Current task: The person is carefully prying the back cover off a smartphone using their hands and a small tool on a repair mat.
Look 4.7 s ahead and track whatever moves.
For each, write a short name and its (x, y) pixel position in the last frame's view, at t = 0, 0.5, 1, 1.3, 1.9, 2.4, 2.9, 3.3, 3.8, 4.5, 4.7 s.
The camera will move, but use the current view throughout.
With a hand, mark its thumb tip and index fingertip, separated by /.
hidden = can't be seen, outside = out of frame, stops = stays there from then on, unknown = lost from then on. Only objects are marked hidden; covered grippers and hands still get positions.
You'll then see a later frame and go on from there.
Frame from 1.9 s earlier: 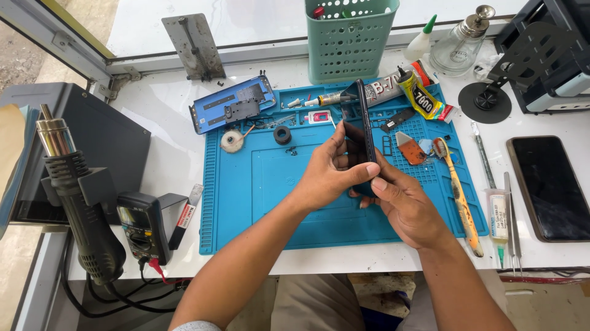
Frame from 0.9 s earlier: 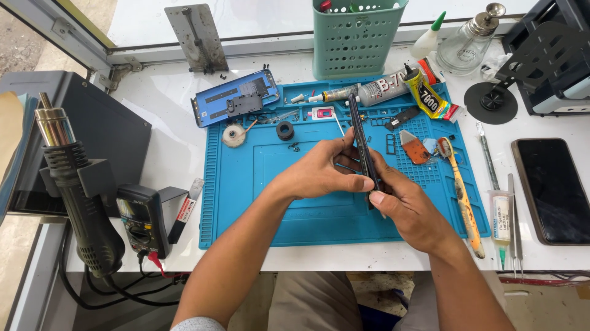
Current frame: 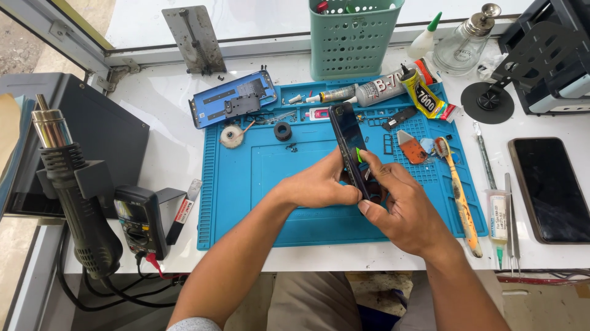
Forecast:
black smartphone: (353, 152) (355, 154) (357, 155) (357, 154) (364, 147) (368, 149) (351, 160) (360, 160) (367, 166) stops
dark phone back cover: (355, 152) (357, 154) (359, 155) (359, 154) (367, 147) (371, 149) (354, 160) hidden hidden hidden hidden
left hand: (358, 194)/(372, 160) (355, 198)/(374, 159) (358, 195)/(376, 160) (359, 195)/(374, 161) (384, 190)/(368, 132) (377, 197)/(362, 133) (356, 208)/(348, 140) (357, 211)/(350, 129) (350, 212)/(348, 133) stops
right hand: (364, 206)/(367, 153) (359, 210)/(365, 155) (354, 214)/(367, 153) (357, 208)/(366, 148) (375, 198)/(373, 149) (369, 198)/(369, 143) (349, 216)/(353, 160) (387, 183)/(389, 143) (401, 179)/(411, 139) (409, 167)/(410, 142) (415, 165)/(412, 142)

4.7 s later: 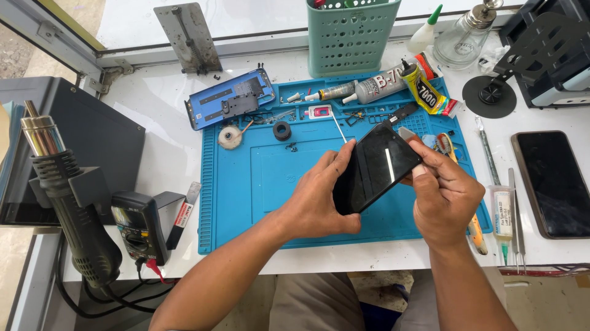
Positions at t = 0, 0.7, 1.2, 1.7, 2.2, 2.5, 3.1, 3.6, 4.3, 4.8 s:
black smartphone: (372, 170) (368, 172) (359, 175) (359, 177) (363, 184) (363, 192) (361, 194) (361, 196) (361, 200) (353, 193)
left hand: (353, 218)/(350, 137) (347, 220)/(353, 138) (332, 218)/(352, 140) (329, 221)/(353, 145) (330, 222)/(361, 153) (331, 224)/(364, 158) (330, 224)/(367, 164) (329, 226)/(366, 164) (328, 225)/(368, 170) (333, 177)/(360, 169)
right hand: (420, 166)/(418, 142) (418, 172)/(410, 152) (410, 186)/(397, 154) (407, 185)/(393, 159) (411, 191)/(398, 148) (409, 189)/(397, 154) (407, 178)/(397, 161) (406, 174)/(394, 165) (409, 177)/(397, 172) (408, 195)/(398, 185)

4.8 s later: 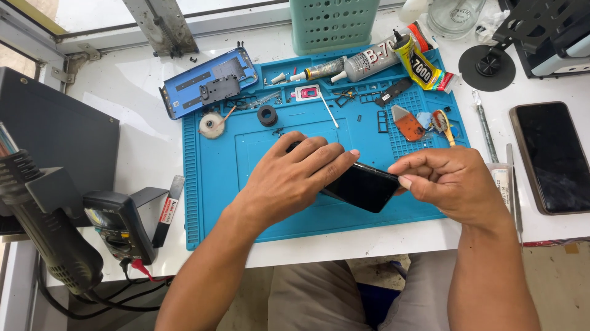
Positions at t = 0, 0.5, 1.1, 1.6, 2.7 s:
black smartphone: (346, 179) (347, 175) (355, 172) (328, 138) (306, 137)
dark phone back cover: hidden hidden hidden (338, 138) (346, 126)
left hand: (324, 164)/(353, 154) (334, 158)/(356, 150) (318, 173)/(346, 138) (336, 176)/(321, 118) (305, 166)/(322, 140)
right hand: (404, 179)/(393, 169) (406, 181)/(393, 168) (420, 168)/(400, 148) (334, 199)/(338, 134) (354, 184)/(348, 136)

